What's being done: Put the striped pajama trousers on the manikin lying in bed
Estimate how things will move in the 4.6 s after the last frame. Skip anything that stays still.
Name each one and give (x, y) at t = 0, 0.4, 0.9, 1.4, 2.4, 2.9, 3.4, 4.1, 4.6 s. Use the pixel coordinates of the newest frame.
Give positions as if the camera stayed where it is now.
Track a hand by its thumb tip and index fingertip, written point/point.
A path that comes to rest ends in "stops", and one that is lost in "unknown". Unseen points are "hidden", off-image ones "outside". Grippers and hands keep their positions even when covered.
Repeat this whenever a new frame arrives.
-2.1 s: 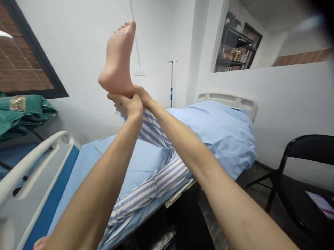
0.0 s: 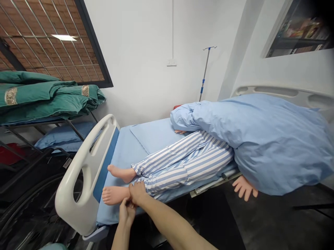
manikin's left leg in striped pajamas: (180, 174) (184, 174) (181, 143) (192, 131) (181, 176) (180, 176) (186, 162) (184, 137) (186, 164)
left hand: (130, 199)/(128, 198) (129, 198)/(130, 195) (138, 124)/(137, 118) (163, 93)/(156, 87) (120, 200)/(126, 193) (125, 198)/(126, 193) (114, 175)/(119, 173) (153, 116)/(149, 104) (127, 170)/(124, 165)
right hand: (131, 201)/(131, 187) (130, 207)/(130, 189) (136, 124)/(137, 114) unknown

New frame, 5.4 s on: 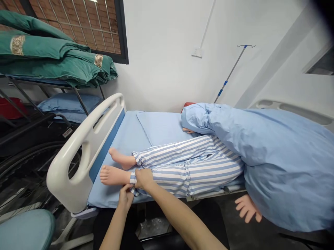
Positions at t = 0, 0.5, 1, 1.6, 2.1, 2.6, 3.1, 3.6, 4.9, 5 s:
manikin's left leg in striped pajamas: (184, 180) (184, 178) (194, 150) (195, 136) (188, 169) (183, 177) stops
right hand: (136, 185)/(138, 173) (136, 184)/(138, 173) (163, 133)/(164, 122) (183, 96)/(185, 91) (135, 167)/(136, 157) (133, 181)/(135, 171) (131, 180)/(133, 170) (147, 185)/(147, 169) (157, 184)/(156, 168) (157, 183)/(156, 168)

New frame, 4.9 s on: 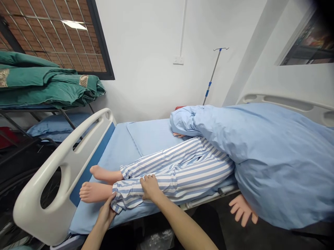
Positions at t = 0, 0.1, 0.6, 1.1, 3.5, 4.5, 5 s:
manikin's right leg in striped pajamas: (162, 158) (162, 158) (162, 158) (165, 156) (176, 129) (173, 136) (166, 154)
left hand: (117, 195)/(118, 193) (116, 198)/(115, 198) (122, 189)/(121, 185) (140, 171)/(139, 161) (160, 155)/(154, 147) (150, 161)/(146, 153) (140, 170)/(139, 161)
right hand: (143, 198)/(142, 181) (143, 198)/(142, 180) (143, 197)/(142, 181) (142, 198)/(143, 180) (176, 142)/(178, 135) unknown

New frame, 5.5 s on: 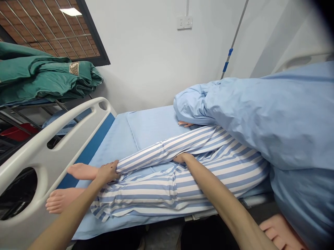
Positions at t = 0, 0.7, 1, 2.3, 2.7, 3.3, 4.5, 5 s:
manikin's right leg in striped pajamas: (164, 151) (171, 130) (181, 112) (164, 149) (163, 149) (168, 131) (176, 111) (172, 117)
left hand: (121, 174)/(122, 161) (132, 162)/(129, 155) (154, 154)/(149, 149) (119, 171)/(121, 160) (119, 172)/(121, 160) (131, 161)/(128, 154) (150, 153)/(148, 149) (135, 153)/(134, 145)
right hand: (172, 160)/(171, 154) (172, 145)/(171, 139) (179, 136)/(181, 127) (176, 156)/(177, 152) unknown

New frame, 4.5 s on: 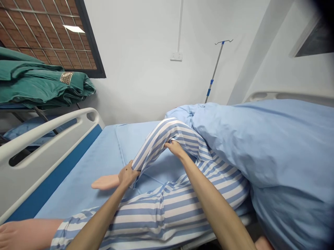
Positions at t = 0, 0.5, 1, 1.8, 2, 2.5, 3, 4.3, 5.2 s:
manikin's right leg in striped pajamas: (168, 130) (162, 134) (146, 157) (144, 166) (141, 167) (129, 192) stops
manikin's left leg in striped pajamas: (163, 212) (163, 212) (163, 212) (163, 212) (163, 212) (163, 212) (164, 212) (175, 177) (190, 169)
left hand: (138, 170)/(136, 166) (122, 171)/(122, 161) (92, 172)/(100, 161) (100, 179)/(107, 169) (99, 179)/(106, 167) (82, 247)/(97, 216) (70, 241)/(90, 218) unknown

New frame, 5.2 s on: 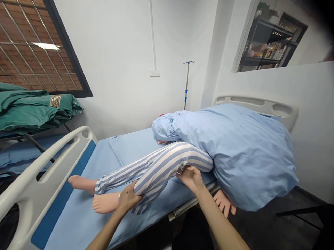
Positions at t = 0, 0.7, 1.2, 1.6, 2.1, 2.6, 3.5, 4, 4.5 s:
manikin's left leg in striped pajamas: (172, 158) (162, 191) (162, 189) (166, 173) (175, 154) (170, 159) (161, 194) (166, 180) (176, 156)
left hand: (139, 196)/(139, 186) (93, 227)/(106, 211) (94, 226)/(105, 209) (118, 218)/(121, 200) (151, 201)/(149, 191) (129, 205)/(130, 190) (95, 229)/(107, 211) (111, 220)/(116, 203) (154, 198)/(152, 189)
right hand: (187, 169)/(188, 168) (173, 203)/(173, 199) (172, 201)/(171, 193) (178, 179)/(178, 177) (190, 160)/(183, 158) (188, 166)/(182, 164) (175, 197)/(174, 194) (183, 185)/(181, 183) (195, 164)/(189, 162)

